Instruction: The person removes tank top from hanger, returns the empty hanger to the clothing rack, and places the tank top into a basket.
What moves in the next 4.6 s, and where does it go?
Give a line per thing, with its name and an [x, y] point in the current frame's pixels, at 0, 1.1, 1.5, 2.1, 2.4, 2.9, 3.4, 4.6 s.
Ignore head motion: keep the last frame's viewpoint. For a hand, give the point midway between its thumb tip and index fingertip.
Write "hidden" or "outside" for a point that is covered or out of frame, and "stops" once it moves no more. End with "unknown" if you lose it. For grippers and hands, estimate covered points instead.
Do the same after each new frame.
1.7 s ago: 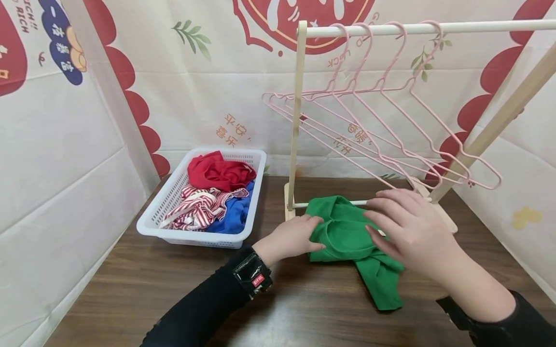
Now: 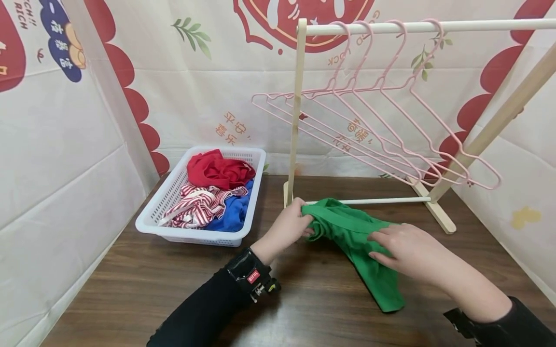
green tank top: [356, 238] [294, 214] [305, 227] [321, 239] [325, 241] [323, 241] [320, 237] [295, 213]
left hand: [321, 214] [258, 164] [291, 177] [327, 214] [332, 231] [325, 234] [324, 221] [282, 174]
right hand: [378, 250] [376, 219] [361, 216] [358, 220] [360, 222] [360, 225] [361, 222] [356, 203]

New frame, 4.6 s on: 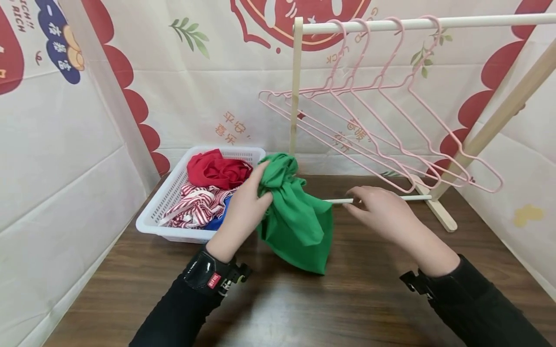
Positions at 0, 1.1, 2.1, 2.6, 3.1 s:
green tank top: [294, 212] [214, 145] [220, 142] [231, 173] [240, 180]
left hand: [280, 173] [179, 107] [211, 126] [234, 157] [245, 181]
right hand: [355, 202] [339, 193] [337, 200] stops

